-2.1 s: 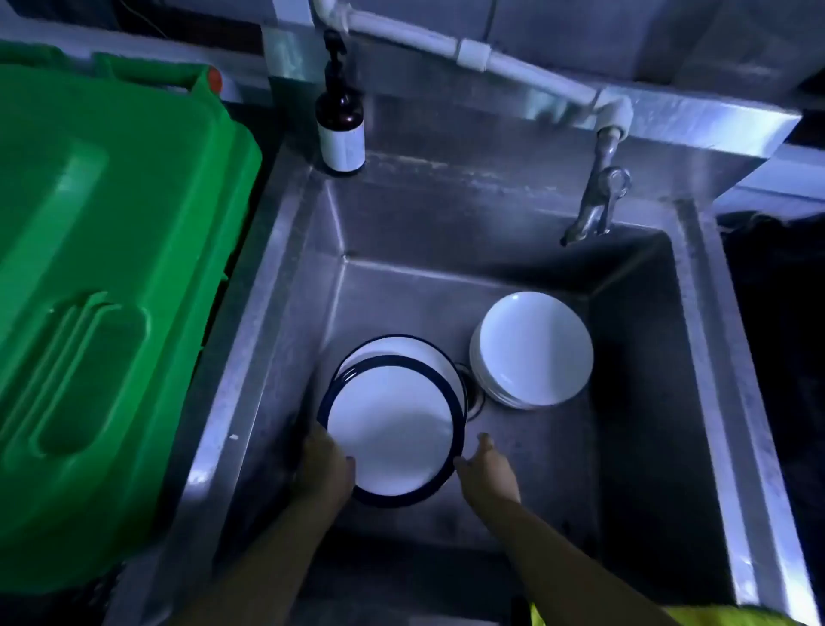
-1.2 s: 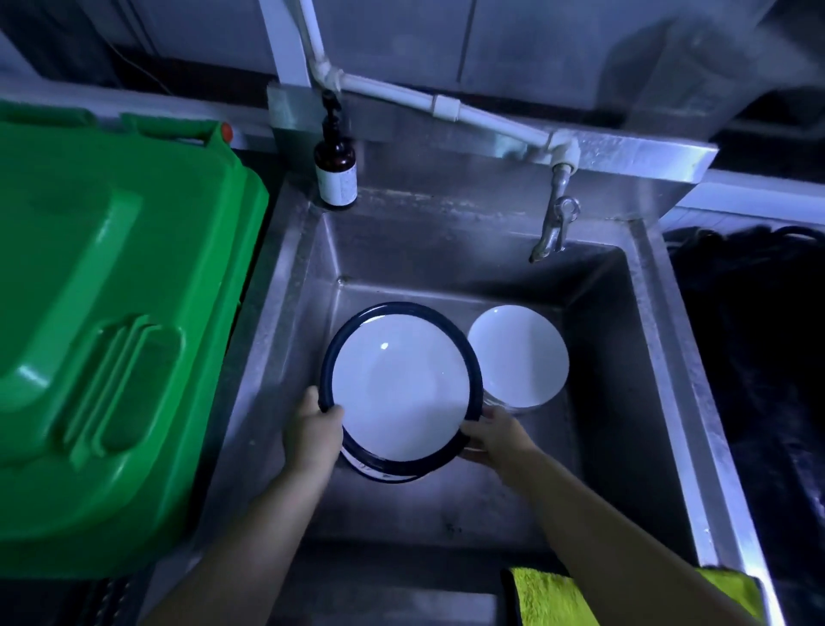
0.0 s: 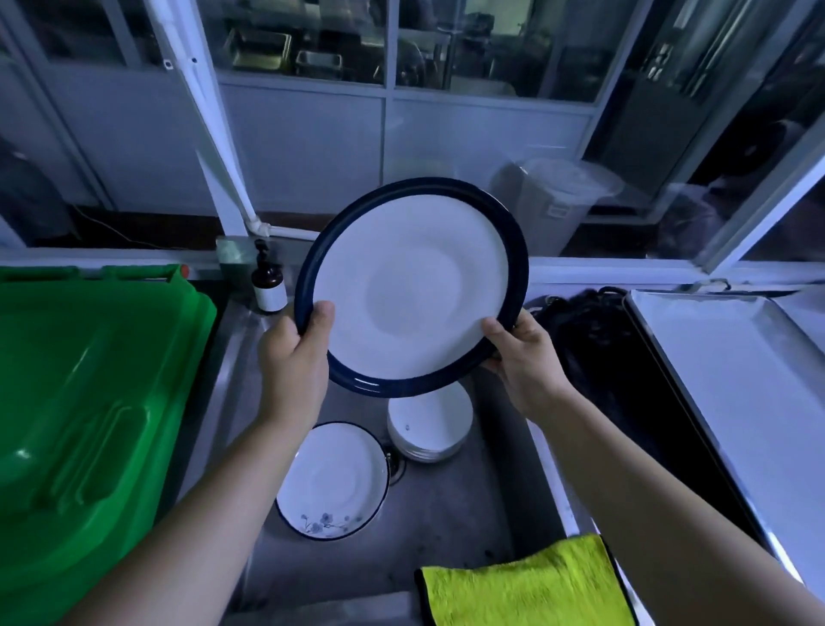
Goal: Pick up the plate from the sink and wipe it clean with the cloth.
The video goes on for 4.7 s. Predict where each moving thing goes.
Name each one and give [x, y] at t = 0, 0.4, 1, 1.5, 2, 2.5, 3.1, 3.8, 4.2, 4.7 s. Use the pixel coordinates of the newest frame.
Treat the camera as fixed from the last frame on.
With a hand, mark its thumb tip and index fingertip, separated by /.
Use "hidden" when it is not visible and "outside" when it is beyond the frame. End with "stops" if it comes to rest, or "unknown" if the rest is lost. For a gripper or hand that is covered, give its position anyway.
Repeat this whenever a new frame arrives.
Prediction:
white plate with wide navy rim: [411, 287] [447, 374] [458, 397] [461, 309] [453, 266] [388, 250] [376, 248] [445, 252] [461, 225] [473, 260]
yellow cloth with black edging: [526, 589] [526, 589] [561, 622] [567, 330] [482, 270] [469, 237] [456, 233] [535, 199] [578, 204] [547, 171]
left hand: [322, 303]/[317, 333] [383, 380]/[384, 416] [397, 407]/[404, 443] [387, 302]/[379, 344] [356, 230]/[352, 287] [289, 197]/[260, 262] [277, 181]/[235, 245] [341, 166]/[317, 241] [358, 160]/[324, 228] [400, 152]/[353, 203]
right hand: [481, 318]/[479, 306] [525, 500]/[511, 492] [548, 551]/[566, 557] [530, 284]/[526, 246] [384, 256]/[415, 164] [404, 206]/[405, 144] [401, 238]/[383, 162] [514, 108]/[536, 105] [541, 128]/[555, 137] [468, 124]/[483, 99]

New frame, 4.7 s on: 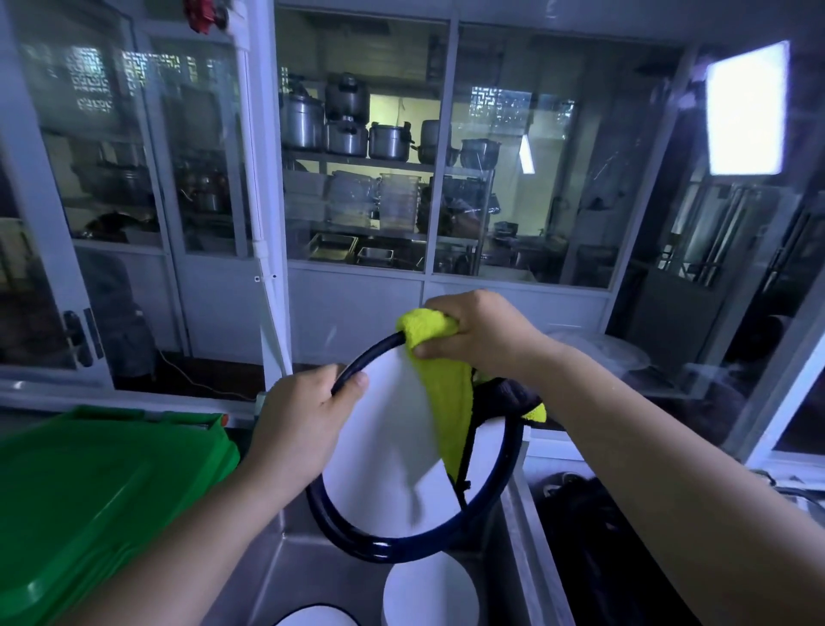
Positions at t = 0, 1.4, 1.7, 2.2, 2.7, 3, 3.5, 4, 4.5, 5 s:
white plate with wide navy rim: [412, 443] [442, 399] [424, 349] [415, 402] [436, 412] [419, 366] [442, 384] [421, 367] [443, 380] [440, 378]
yellow cloth with black edging: [458, 385] [503, 359] [485, 395] [496, 400] [475, 364] [487, 397] [495, 388] [475, 412] [455, 366] [474, 347]
left hand: [361, 369]/[318, 405] [389, 318]/[357, 359] [332, 321]/[336, 368] [387, 315]/[353, 340] [402, 328]/[370, 359] [343, 317]/[326, 360] [375, 344]/[370, 391] [347, 326]/[340, 363] [377, 328]/[356, 377] [372, 325]/[342, 370]
right hand: [409, 351]/[422, 335] [465, 309]/[482, 306] [511, 335]/[513, 352] [492, 337]/[501, 351] [428, 326]/[445, 310] [506, 336]/[515, 347] [455, 344]/[484, 311] [441, 416]/[446, 357] [398, 363]/[409, 293] [476, 277]/[503, 276]

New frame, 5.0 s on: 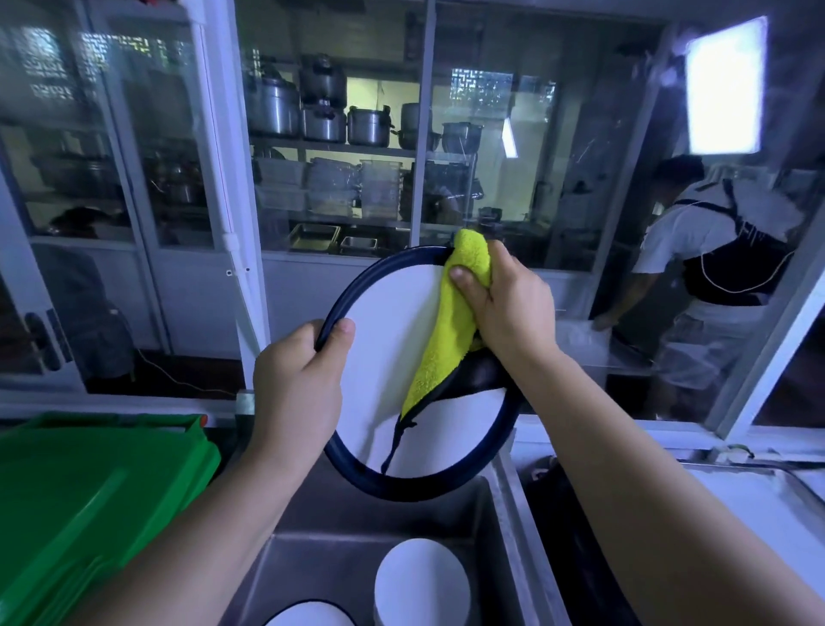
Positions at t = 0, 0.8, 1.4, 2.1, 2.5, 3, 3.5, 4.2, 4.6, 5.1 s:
white plate with wide navy rim: [418, 373] [426, 317] [422, 355] [444, 349] [419, 376] [433, 350] [426, 355] [423, 373] [444, 392] [429, 388]
yellow cloth with black edging: [454, 338] [463, 420] [510, 396] [506, 402] [479, 429] [485, 458] [472, 415] [483, 415] [476, 359] [491, 379]
left hand: [342, 320]/[310, 370] [340, 351]/[359, 376] [334, 296]/[326, 336] [421, 312]/[416, 322] [391, 345]/[393, 355] [388, 326]/[393, 323] [392, 335]/[396, 326] [384, 356]/[396, 346] [414, 376]/[426, 364] [418, 382]/[423, 362]
right hand: [453, 264]/[483, 262] [486, 371]/[487, 363] [509, 336]/[515, 338] [516, 367]/[520, 389] [481, 428]/[458, 401] [492, 419]/[497, 372] [473, 438]/[447, 374] [498, 418]/[463, 400] [460, 381]/[438, 335] [496, 325]/[489, 281]

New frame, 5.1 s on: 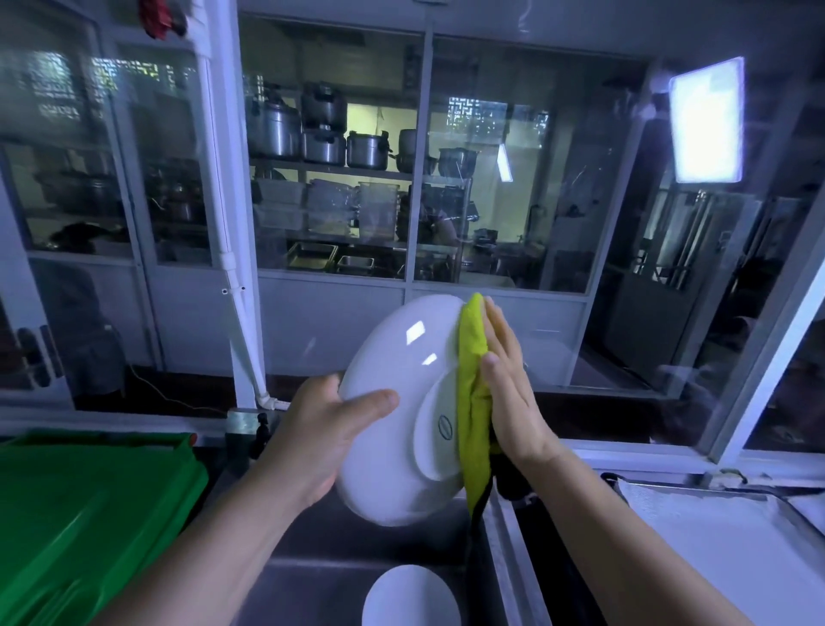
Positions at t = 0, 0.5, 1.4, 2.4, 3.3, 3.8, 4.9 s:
white plate with wide navy rim: [412, 409] [413, 406] [429, 434] [430, 426] [434, 357] [449, 380] [464, 402]
yellow cloth with black edging: [474, 400] [503, 430] [493, 414] [535, 455] [484, 465] [535, 444] [506, 508]
left hand: [401, 403]/[407, 383] [380, 391]/[388, 370] [441, 409]/[422, 391] [422, 377]/[409, 369] [379, 349]/[388, 335] [413, 364]/[421, 351] [416, 388]/[412, 375]
right hand: [479, 348]/[474, 305] [472, 334]/[470, 310] [434, 393]/[458, 330] [501, 363]/[513, 375] [532, 355]/[510, 388] [545, 347]/[553, 347] [501, 485]/[497, 430]

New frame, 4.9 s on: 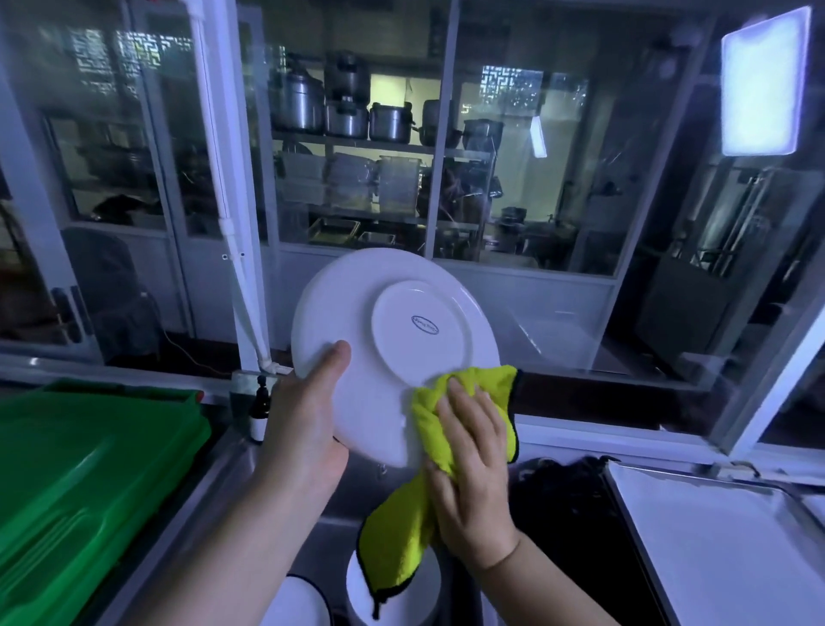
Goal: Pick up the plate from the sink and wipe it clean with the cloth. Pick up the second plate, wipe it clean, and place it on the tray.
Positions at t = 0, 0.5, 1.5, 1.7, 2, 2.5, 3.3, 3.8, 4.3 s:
white plate with wide navy rim: [396, 358] [379, 364] [506, 470] [609, 504] [772, 511] [807, 532] [746, 563] [725, 544] [725, 544]
yellow cloth with black edging: [436, 465] [409, 488] [561, 484] [677, 526] outside outside outside outside [515, 580]
left hand: [352, 342]/[350, 330] [319, 364]/[331, 344] [505, 466]/[494, 473] [626, 498]/[586, 500] [797, 506]/[791, 486] [822, 552]/[803, 556] [739, 608]/[747, 605] [744, 605]/[739, 596] [402, 603]/[402, 591]
right hand: [432, 442]/[438, 390] [431, 431]/[427, 387] [554, 403]/[547, 350] [682, 433]/[669, 396] outside outside outside outside [516, 521]/[513, 509]

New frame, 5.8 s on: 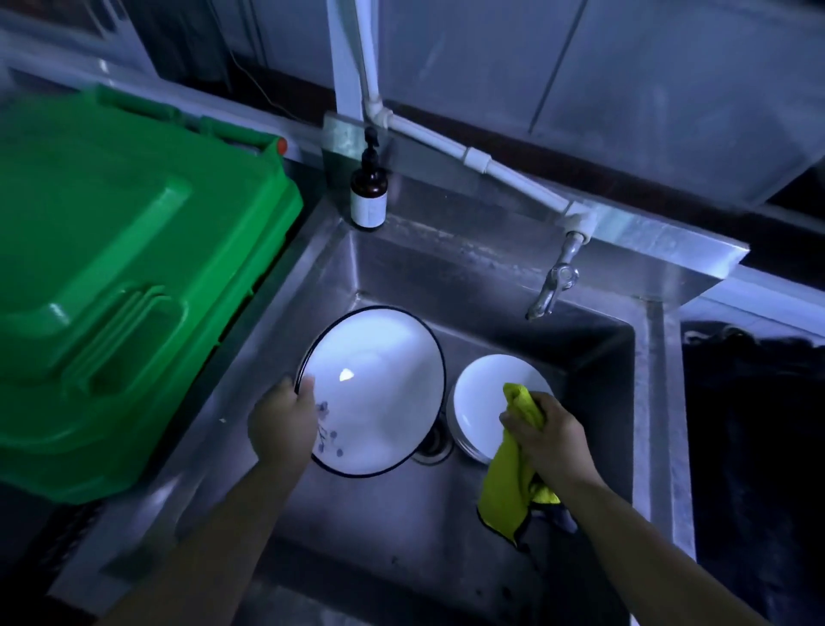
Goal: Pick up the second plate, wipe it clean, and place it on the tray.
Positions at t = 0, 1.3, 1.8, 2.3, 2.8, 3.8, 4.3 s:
yellow cloth with black edging: [516, 471] hidden outside hidden hidden hidden hidden
white floral plate with thin black rim: [371, 391] hidden outside [537, 176] [746, 94] outside outside

